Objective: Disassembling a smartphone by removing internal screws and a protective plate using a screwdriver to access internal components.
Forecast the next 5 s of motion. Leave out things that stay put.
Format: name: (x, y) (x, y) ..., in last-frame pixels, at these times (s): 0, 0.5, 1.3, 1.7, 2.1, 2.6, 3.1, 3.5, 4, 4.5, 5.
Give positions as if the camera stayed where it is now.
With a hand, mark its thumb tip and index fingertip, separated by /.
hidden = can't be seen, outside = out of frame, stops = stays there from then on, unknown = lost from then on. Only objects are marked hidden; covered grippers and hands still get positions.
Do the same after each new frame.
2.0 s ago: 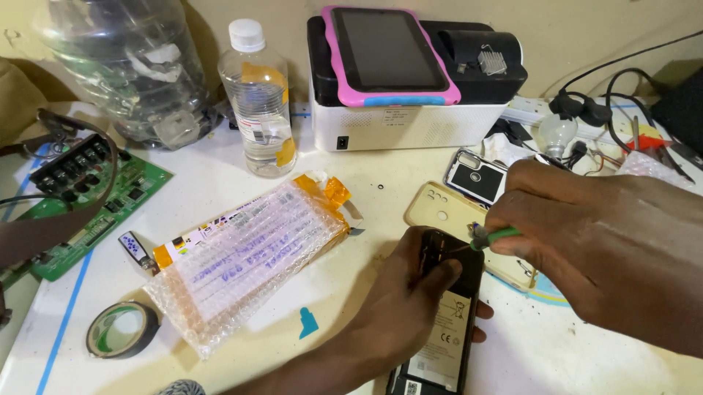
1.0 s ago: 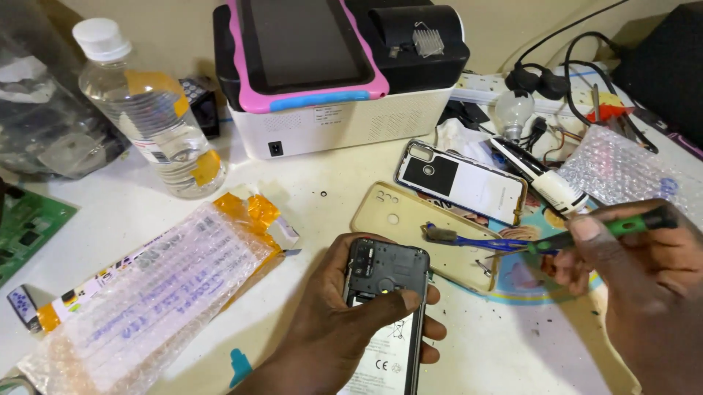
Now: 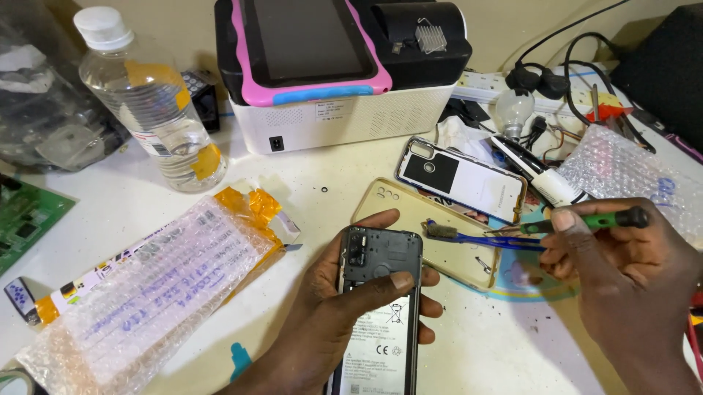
green and black screwdriver: (566, 224) (541, 230) (526, 250) (529, 252) (538, 259) (541, 282) (548, 287) (541, 284) (541, 271) (539, 257) (537, 257)
left hand: (409, 277)/(398, 218) (405, 279)/(404, 228) (411, 292)/(426, 251) (415, 291)/(427, 249) (419, 294)/(426, 254) (404, 259)/(424, 264) (409, 261)/(425, 263) (408, 263)/(428, 272) (410, 263)/(430, 263) (403, 260)/(425, 262) (404, 259)/(426, 267)
right hand: (559, 218)/(566, 215) (538, 222)/(545, 218) (545, 234)/(535, 238) (544, 232)/(529, 237) (566, 244)/(554, 240) (576, 281)/(560, 257) (553, 280)/(533, 271) (547, 273)/(536, 262) (555, 261)/(536, 254) (560, 239)/(544, 240) (555, 238)/(544, 236)

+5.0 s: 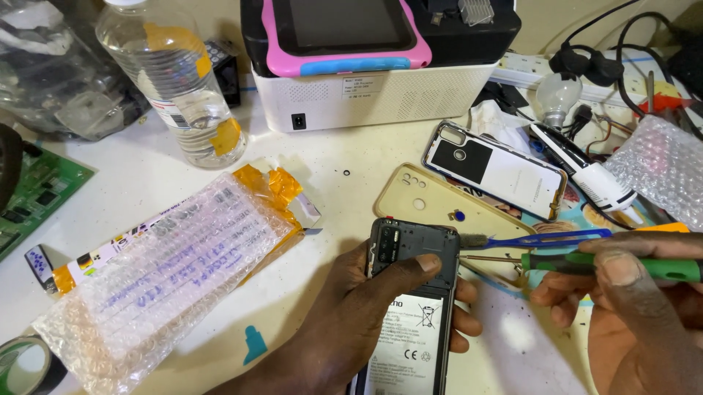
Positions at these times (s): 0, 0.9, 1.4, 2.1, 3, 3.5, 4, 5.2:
black smartphone with back cover off: (410, 314) (401, 328) (397, 342) (395, 338) (405, 314) (404, 318) stops
green and black screwdriver: (582, 264) (566, 276) (511, 260) (521, 263) (612, 265) (594, 290) (619, 290) (594, 304)
blue toothbrush: (535, 239) (535, 239) (535, 239) (535, 239) (535, 239) (535, 239) (530, 244) (514, 239)
left hand: (436, 258)/(457, 268) (435, 257)/(446, 248) (426, 248)/(445, 246) (422, 248)/(436, 242) (396, 229)/(430, 229) (399, 231)/(430, 230) (403, 233)/(430, 228) (454, 298)/(462, 253)
right hand: (608, 245)/(592, 241) (502, 261)/(561, 268) (533, 278)/(498, 254) (519, 274)/(500, 254) (609, 264)/(615, 248) (598, 280)/(598, 264) (615, 289)/(625, 270) (648, 305)/(627, 287)

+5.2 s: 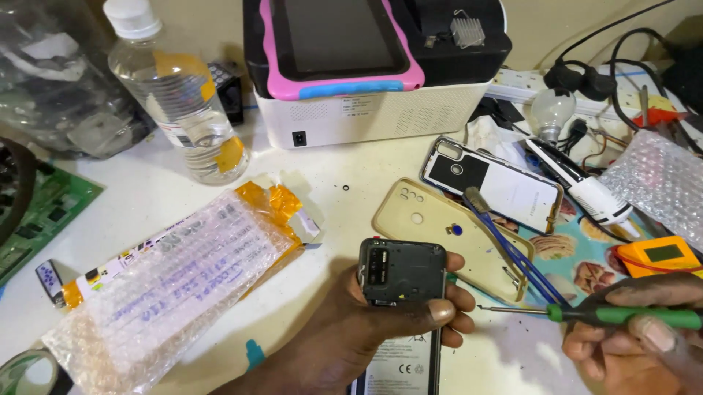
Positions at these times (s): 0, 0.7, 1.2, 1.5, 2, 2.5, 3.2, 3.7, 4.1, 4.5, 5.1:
black smartphone with back cover off: (400, 329) (401, 335) (400, 334) (403, 331) (405, 337) (407, 337) (405, 336) (402, 337) (403, 344) (401, 349) (409, 347)
green and black screwdriver: (593, 315) (592, 326) (586, 334) (585, 309) (552, 304) (541, 306) (529, 286) (475, 261) (461, 264) (468, 258) (529, 245)
left hand: (450, 309)/(460, 265) (455, 306)/(466, 269) (453, 304)/(463, 268) (442, 285)/(447, 283) (430, 283)/(440, 234) (432, 284)/(442, 235) (430, 282)/(443, 234) (423, 275)/(430, 230) (426, 279)/(431, 231) (424, 282)/(431, 235) (443, 331)/(429, 246)
right hand: (646, 317)/(625, 299) (627, 328)/(605, 322) (598, 308)/(568, 364) (644, 325)/(628, 293) (570, 329)/(547, 293) (541, 309)/(529, 281) (513, 292)/(524, 264) (464, 259)/(505, 266) (468, 254)/(530, 273) (461, 262)/(512, 260) (521, 257)/(504, 241)

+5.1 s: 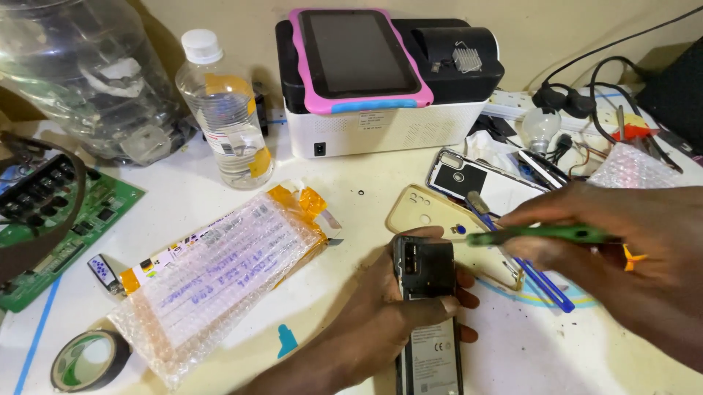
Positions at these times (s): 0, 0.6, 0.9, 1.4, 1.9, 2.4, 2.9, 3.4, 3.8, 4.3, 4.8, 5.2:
black smartphone with back cover off: (428, 321) (424, 300) (415, 297) (416, 299) (421, 305) (419, 302) (417, 300) (416, 300) (418, 300) (425, 304) stops
green and black screwdriver: (527, 234) (604, 311) (603, 305) (588, 315) (568, 329) (571, 343) (570, 349) (563, 345) (564, 339) (539, 284) (530, 286) (530, 287)
left hand: (458, 305)/(441, 238) (448, 271)/(437, 243) (443, 278)/(446, 241) (457, 292)/(461, 255) (470, 294)/(473, 271) (466, 286)/(466, 262) (464, 284)/(462, 259) (462, 281)/(459, 255) (459, 301)/(458, 253) (458, 330)/(453, 279) (458, 333)/(454, 280) (452, 327)/(455, 278)
right hand: (521, 243)/(507, 232) (585, 297)/(596, 293) (579, 294)/(592, 284) (598, 320)/(589, 307) (574, 330)/(565, 317) (577, 355)/(566, 330) (559, 383)/(555, 322) (565, 362)/(560, 322) (573, 353)/(556, 324) (549, 275)/(540, 256) (536, 274)/(533, 260) (529, 277)/(523, 261)

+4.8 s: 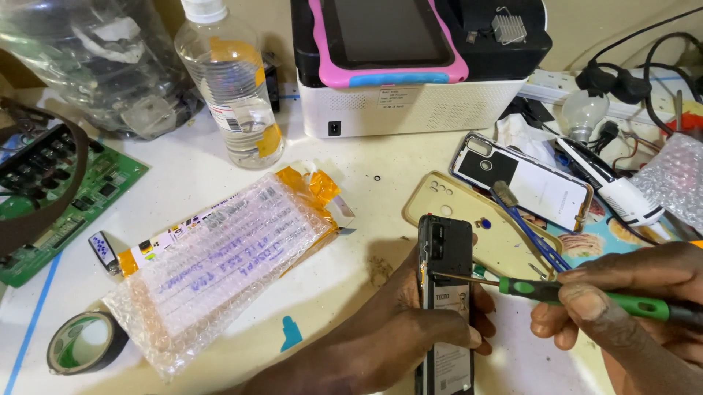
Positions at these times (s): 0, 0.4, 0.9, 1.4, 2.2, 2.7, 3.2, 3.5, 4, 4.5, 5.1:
black smartphone with back cover off: (446, 307) (446, 309) (445, 310) (445, 315) (446, 322) (443, 323) (445, 324) (443, 324) (443, 321) (407, 292) (450, 253)
green and black screwdriver: (566, 294) (566, 295) (565, 292) (547, 269) (521, 278) (538, 270) (540, 280) (538, 278) (548, 279) (505, 257) hidden
left hand: (484, 345)/(480, 283) (477, 336)/(480, 280) (484, 336)/(490, 294) (476, 336)/(472, 266) (465, 332)/(472, 292) (469, 332)/(472, 290) (467, 331)/(472, 290) (467, 332)/(476, 293) (467, 334)/(478, 302) (372, 186)/(451, 224) (474, 274)/(438, 210)
right hand: (575, 282)/(571, 264) (566, 284)/(558, 264) (551, 310)/(560, 269) (555, 259)/(531, 251) (534, 263)/(532, 248) (534, 265)/(525, 247) (521, 276)/(517, 256) (524, 275)/(523, 256) (516, 272)/(509, 257) (490, 279)/(478, 230) (496, 280)/(487, 212)

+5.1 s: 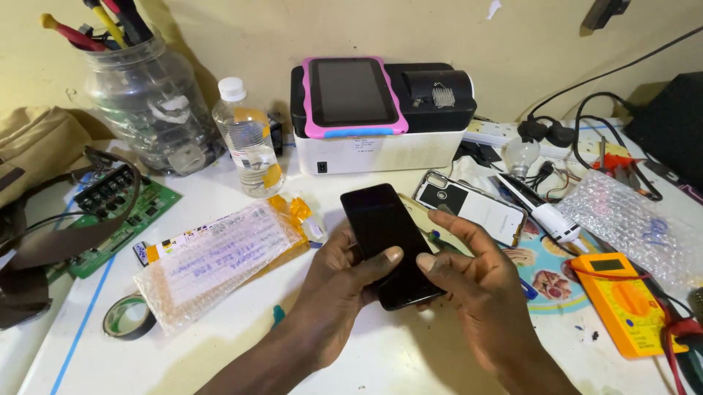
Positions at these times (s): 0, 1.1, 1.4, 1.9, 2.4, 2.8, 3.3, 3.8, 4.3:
black smartphone with back cover off: (392, 246) (395, 243) (384, 238) (377, 235) (369, 229) (344, 209) (362, 217) (370, 224) (371, 237)
left hand: (399, 253)/(385, 217) (411, 255)/(415, 227) (408, 243)/(399, 235) (399, 240)/(385, 235) (391, 235)/(381, 223) (373, 218)/(354, 211) (388, 231)/(364, 224) (390, 234)/(379, 220) (394, 250)/(375, 222)
right hand: (423, 263)/(423, 220) (428, 316)/(431, 288) (407, 296)/(416, 279) (398, 301)/(409, 277) (464, 302)/(465, 291) (419, 290)/(430, 245) (404, 296)/(421, 266) (449, 249)/(434, 249) (416, 279)/(410, 265)

